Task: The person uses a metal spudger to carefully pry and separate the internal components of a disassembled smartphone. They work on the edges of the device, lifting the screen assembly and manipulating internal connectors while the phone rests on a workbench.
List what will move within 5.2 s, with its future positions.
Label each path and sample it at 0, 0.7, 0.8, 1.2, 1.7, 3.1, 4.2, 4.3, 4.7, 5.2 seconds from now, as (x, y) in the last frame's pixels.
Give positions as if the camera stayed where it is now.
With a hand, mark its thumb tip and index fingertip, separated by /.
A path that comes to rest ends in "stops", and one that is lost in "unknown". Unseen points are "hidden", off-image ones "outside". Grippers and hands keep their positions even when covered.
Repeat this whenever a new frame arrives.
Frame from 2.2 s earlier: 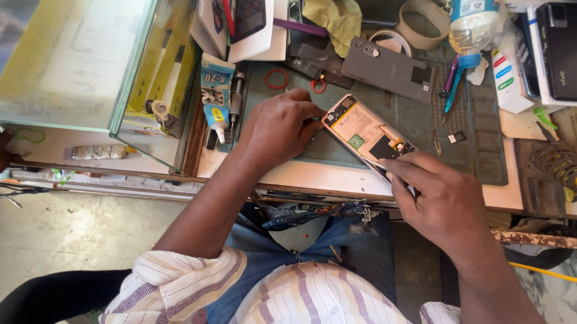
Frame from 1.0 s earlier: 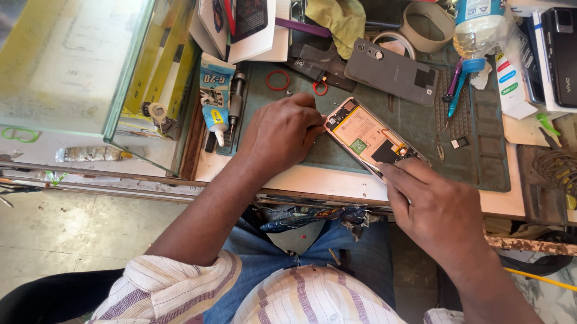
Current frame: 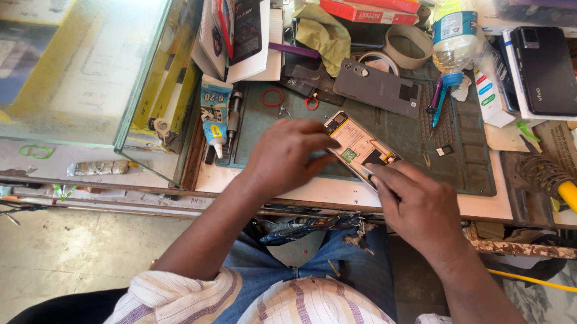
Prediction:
thin metal prying tweezers: (368, 177) (379, 170) (379, 169) (380, 169) (369, 168) (356, 144) (365, 172) (364, 172) (354, 167) (354, 166)
left hand: (333, 159)/(333, 149) (345, 160)/(348, 154) (341, 158)/(344, 154) (298, 121)/(304, 115) (298, 131)/(303, 122) (297, 136)/(301, 130) (317, 159)/(318, 128) (317, 158)/(318, 129) stops
right hand: (377, 181)/(372, 166) (387, 180)/(388, 165) (387, 181)/(388, 165) (386, 181)/(388, 166) (353, 169)/(357, 158) (347, 148)/(352, 143) (384, 184)/(372, 166) (384, 184)/(370, 165) (379, 190)/(367, 168) (378, 191)/(367, 168)

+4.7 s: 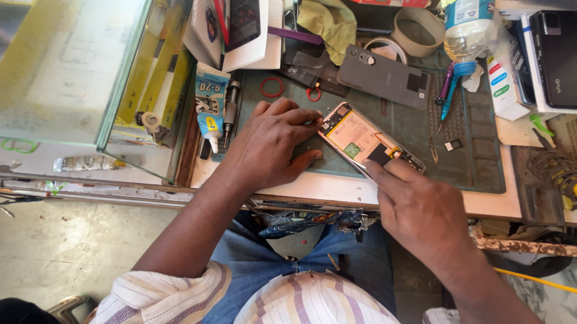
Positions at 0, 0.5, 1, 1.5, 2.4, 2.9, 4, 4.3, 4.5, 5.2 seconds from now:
thin metal prying tweezers: (356, 164) (355, 163) (352, 160) (359, 165) (370, 173) (367, 173) (364, 170) (362, 169) (364, 169) (357, 161)
left hand: (316, 156)/(319, 126) (318, 156)/(320, 126) (319, 157)/(321, 129) (319, 157)/(320, 125) (346, 158)/(344, 149) (334, 132)/(334, 126) (335, 158)/(338, 150) (337, 144)/(333, 135) (334, 133)/(330, 124) (322, 144)/(324, 130)
right hand: (382, 189)/(370, 165) (381, 190)/(370, 165) (379, 188)/(365, 163) (385, 182)/(370, 159) (388, 187)/(376, 164) (382, 186)/(373, 165) (376, 179)/(372, 162) (375, 179)/(371, 163) (376, 179)/(372, 163) (374, 174)/(369, 160)

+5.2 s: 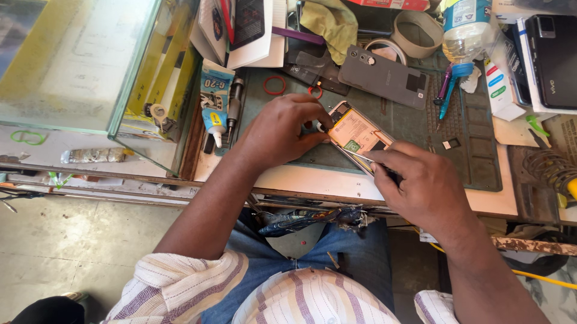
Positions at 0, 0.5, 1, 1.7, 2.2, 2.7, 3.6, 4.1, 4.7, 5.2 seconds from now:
thin metal prying tweezers: (360, 157) (352, 153) (347, 151) (359, 151) (362, 155) (357, 151) (338, 143) (340, 145) (351, 149) (357, 149)
left hand: (326, 139)/(328, 126) (325, 140)/(329, 131) (334, 153)/(334, 136) (332, 135)/(330, 128) (322, 114)/(316, 109) (309, 105)/(308, 97) (315, 130)/(312, 125) (326, 144)/(324, 125) (322, 123)/(322, 117) (301, 95)/(300, 90)
right hand: (375, 168)/(371, 155) (368, 170)/(362, 154) (368, 168)/(359, 148) (368, 164)/(364, 146) (370, 165)/(367, 150) (368, 161)/(364, 148) (358, 168)/(351, 142) (357, 160)/(343, 138) (360, 158)/(350, 137) (358, 155)/(353, 138)

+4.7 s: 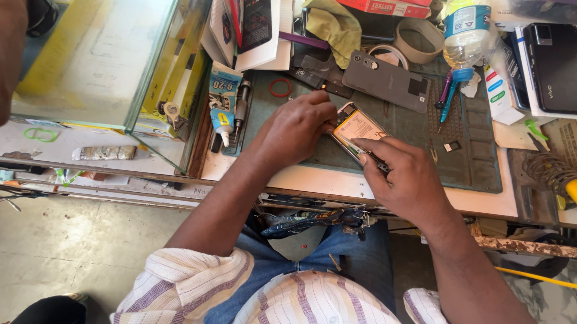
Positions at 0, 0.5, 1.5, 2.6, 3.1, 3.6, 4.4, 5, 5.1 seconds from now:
thin metal prying tweezers: (357, 150) (363, 150) (371, 151) (342, 143) (336, 139) (344, 143) stops
left hand: (328, 126)/(329, 120) (309, 99)/(308, 94) (293, 89)/(282, 98) (324, 134)/(325, 127) (324, 135)/(325, 130) stops

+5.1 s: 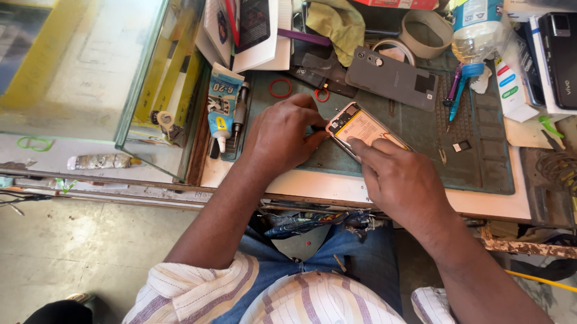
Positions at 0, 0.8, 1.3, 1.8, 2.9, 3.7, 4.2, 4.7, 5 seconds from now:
thin metal prying tweezers: (343, 143) (356, 149) (344, 145) (336, 139) (342, 143) (342, 142) (338, 141) (344, 142) (345, 145)
left hand: (327, 135)/(324, 126) (308, 111)/(316, 105) (314, 117)/(312, 107) (319, 128)/(323, 124) (319, 128)/(322, 124) (319, 128)/(322, 123) (317, 128)/(321, 124) (321, 131)/(325, 114) (328, 132)/(326, 126)

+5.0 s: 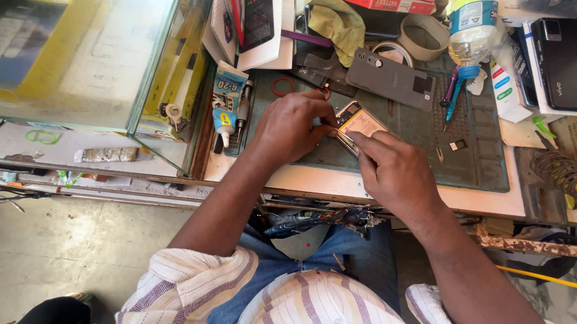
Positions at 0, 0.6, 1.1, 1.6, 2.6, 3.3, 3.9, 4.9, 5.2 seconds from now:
opened smartphone with exposed battery: (374, 142) (371, 143) (372, 143) (382, 144) (383, 143) stops
thin metal prying tweezers: (347, 141) (361, 147) (393, 145) (402, 135) (362, 164) (345, 166) (349, 163) stops
left hand: (331, 129)/(329, 124) (324, 105)/(318, 100) (298, 91)/(290, 94) (300, 93)/(292, 101) (329, 150)/(336, 121) stops
right hand: (359, 153)/(350, 134) (363, 153)/(359, 136) (362, 179)/(400, 130) (391, 171)/(391, 119) (382, 171)/(377, 161) (365, 199)/(355, 167) (355, 182)/(357, 163) (367, 192)/(363, 169) (363, 184)/(359, 166)

